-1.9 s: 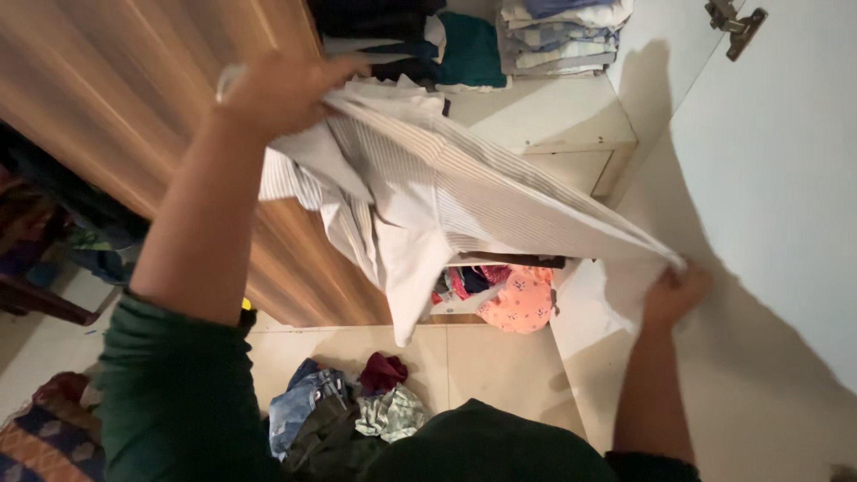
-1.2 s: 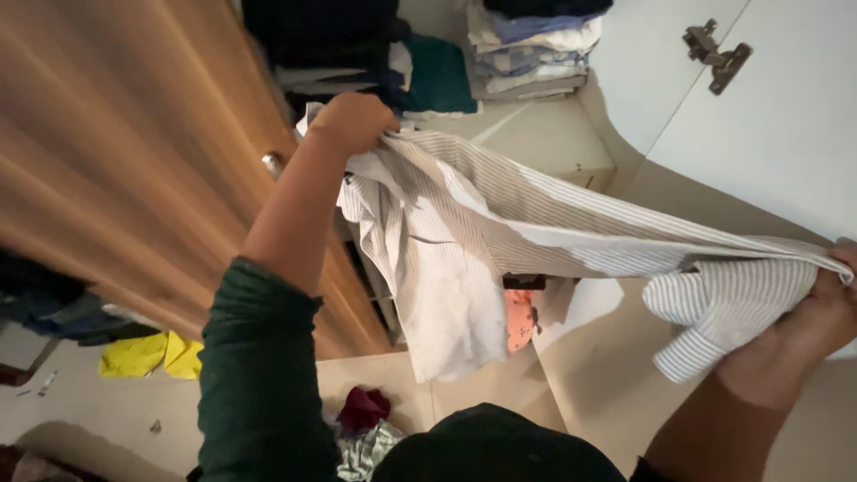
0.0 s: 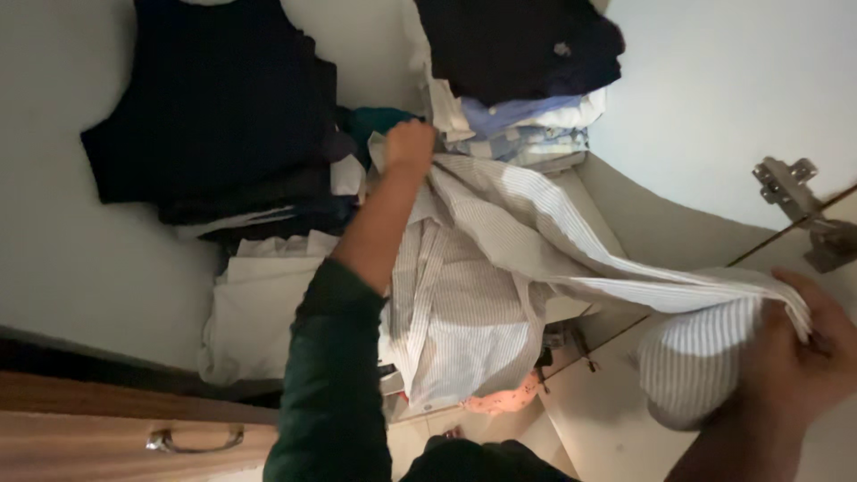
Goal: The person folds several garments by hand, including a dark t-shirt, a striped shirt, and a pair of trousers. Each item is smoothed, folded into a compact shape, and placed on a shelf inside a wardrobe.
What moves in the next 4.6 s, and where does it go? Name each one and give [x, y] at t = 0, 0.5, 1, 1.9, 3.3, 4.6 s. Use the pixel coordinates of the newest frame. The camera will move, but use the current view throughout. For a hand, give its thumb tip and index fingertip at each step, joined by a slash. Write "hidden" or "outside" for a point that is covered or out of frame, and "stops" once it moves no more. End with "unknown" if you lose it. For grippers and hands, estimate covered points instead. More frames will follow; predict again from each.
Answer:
white and beige striped shirt: [489, 268] [498, 254] [504, 256] [494, 268] [494, 260] [475, 287]
left hand: [423, 152]/[423, 144] [412, 175]/[411, 158] [468, 223]/[454, 190] [473, 209]/[458, 164] [472, 203]/[432, 188] [442, 236]/[446, 215]
right hand: [777, 308]/[779, 287] [782, 261]/[793, 237] [791, 263]/[780, 236] [483, 411]/[471, 387] [519, 330]/[558, 315] [442, 367]/[433, 353]

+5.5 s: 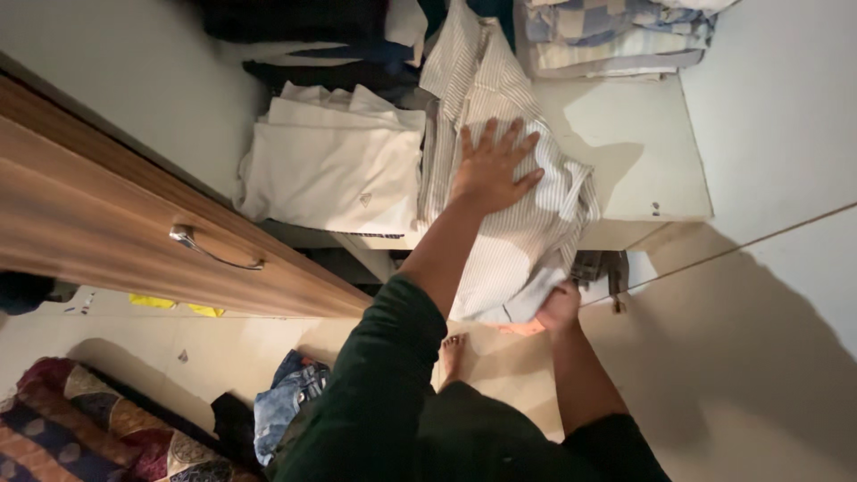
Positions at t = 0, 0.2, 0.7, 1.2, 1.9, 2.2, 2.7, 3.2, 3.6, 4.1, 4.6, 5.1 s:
white and beige striped shirt: [509, 214] [512, 214] [510, 241] [511, 285] [506, 253] [501, 200] [500, 158] [506, 138] [502, 163] [492, 161] [499, 94] [505, 143]
left hand: [540, 174]/[535, 132] [539, 172]/[534, 130] [538, 172]/[535, 133] [404, 325]/[412, 320] [433, 361]/[466, 360] [448, 281]/[474, 276] [396, 216]/[475, 207] [478, 213]/[494, 202] [479, 263]/[483, 255] [462, 281]/[438, 264] [544, 158]/[537, 97] [520, 97]/[519, 63]
right hand: [551, 271]/[535, 253] [536, 250]/[519, 230] [487, 318]/[459, 302] [529, 333]/[493, 312] [575, 383]/[556, 357] [542, 293]/[566, 251] [511, 229]/[544, 183] [505, 224]/[490, 197] [510, 106]/[525, 72] [481, 78]/[494, 54] outside [523, 127]/[517, 109]

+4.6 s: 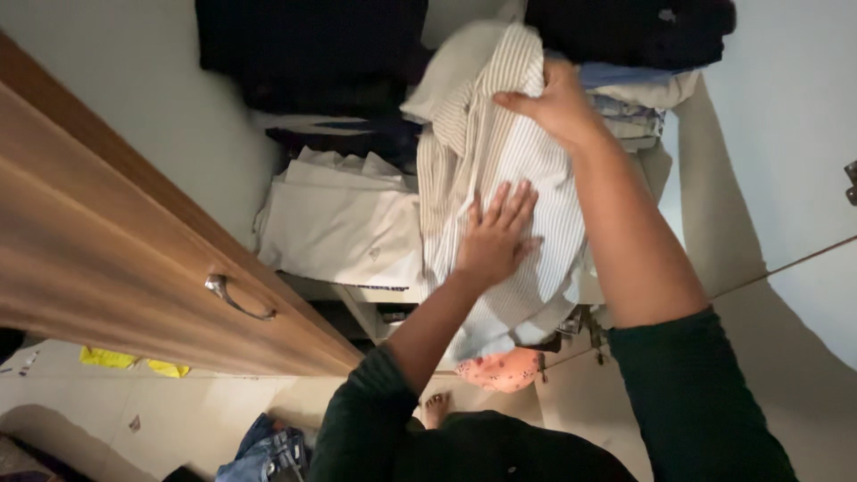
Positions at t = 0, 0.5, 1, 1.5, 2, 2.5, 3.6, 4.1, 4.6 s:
white and beige striped shirt: [502, 187] [502, 226] [504, 224] [504, 225] [502, 227] [505, 204] [510, 234] [503, 229] [498, 236]
left hand: [537, 242]/[533, 192] [514, 188]/[514, 160] [470, 236]/[480, 215] [527, 280]/[524, 238] [527, 284]/[532, 246] [519, 224]/[521, 190] [470, 291]/[465, 262] [502, 290]/[494, 298] [505, 277]/[496, 276]
right hand: [494, 101]/[506, 76] [520, 215]/[516, 200] [532, 239]/[519, 220] [528, 221]/[511, 204] [500, 182]/[493, 138] [506, 107]/[502, 91] [533, 286]/[513, 263] [530, 278]/[511, 256] [528, 250]/[514, 231]

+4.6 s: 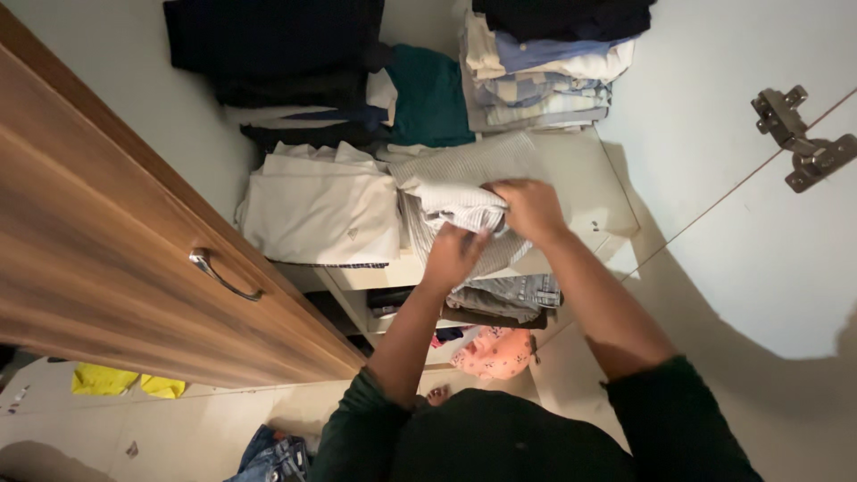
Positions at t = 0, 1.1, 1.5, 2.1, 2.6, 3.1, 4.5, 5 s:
white and beige striped shirt: [471, 194] [487, 201] [489, 181] [617, 117] outside outside outside outside
left hand: [483, 234]/[474, 236] [442, 252]/[463, 240] [455, 212]/[483, 205] [506, 171]/[510, 127] [471, 75]/[458, 40] outside [531, 49]/[534, 10] [510, 195]/[510, 154]
right hand: [498, 200]/[483, 184] [508, 246]/[485, 222] [505, 213]/[504, 191] [595, 138]/[586, 122] outside outside [532, 55]/[557, 11] [495, 190]/[508, 148]

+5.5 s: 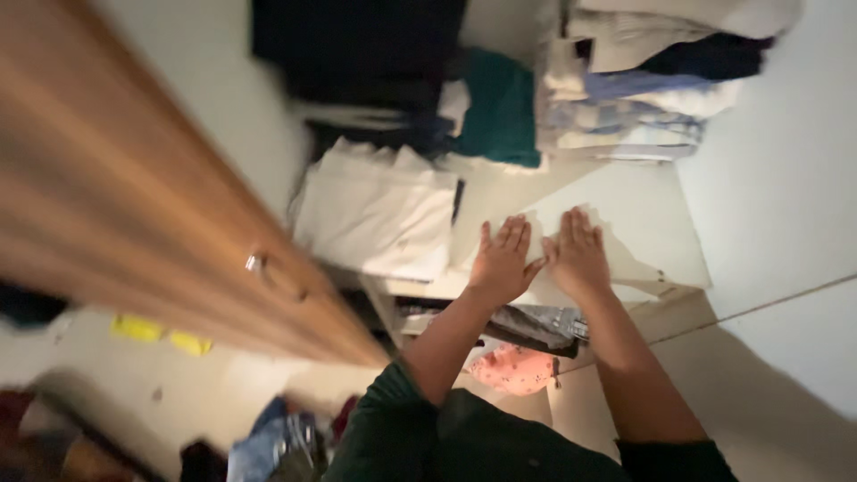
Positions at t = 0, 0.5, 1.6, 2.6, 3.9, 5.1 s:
left hand: [539, 263]/[526, 226] [453, 419]/[418, 382] outside outside outside outside
right hand: [546, 239]/[568, 214] [443, 375]/[441, 325] outside outside outside outside

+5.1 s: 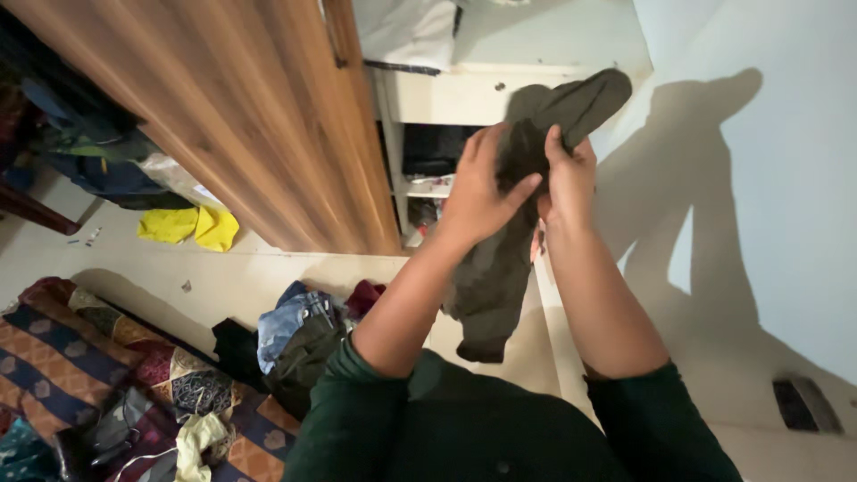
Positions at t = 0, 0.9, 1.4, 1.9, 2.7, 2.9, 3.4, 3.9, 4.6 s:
dark olive green garment: [516, 208] [535, 229] [533, 232] [524, 192] [517, 194] [518, 205] [522, 210] [546, 158] [596, 83]
left hand: [532, 183]/[502, 119] [604, 148]/[585, 114] [600, 209]/[608, 158] [608, 137]/[598, 112] [597, 118]/[577, 106] [602, 149]/[595, 121] [609, 178]/[622, 117] [530, 245]/[495, 190] [511, 124]/[508, 114]
right hand: [552, 132]/[549, 119] [576, 201]/[604, 172] [599, 197]/[599, 179] [568, 284]/[563, 255] [611, 203]/[574, 189] [606, 230]/[568, 190] [568, 217]/[563, 156] [591, 116]/[607, 100] outside

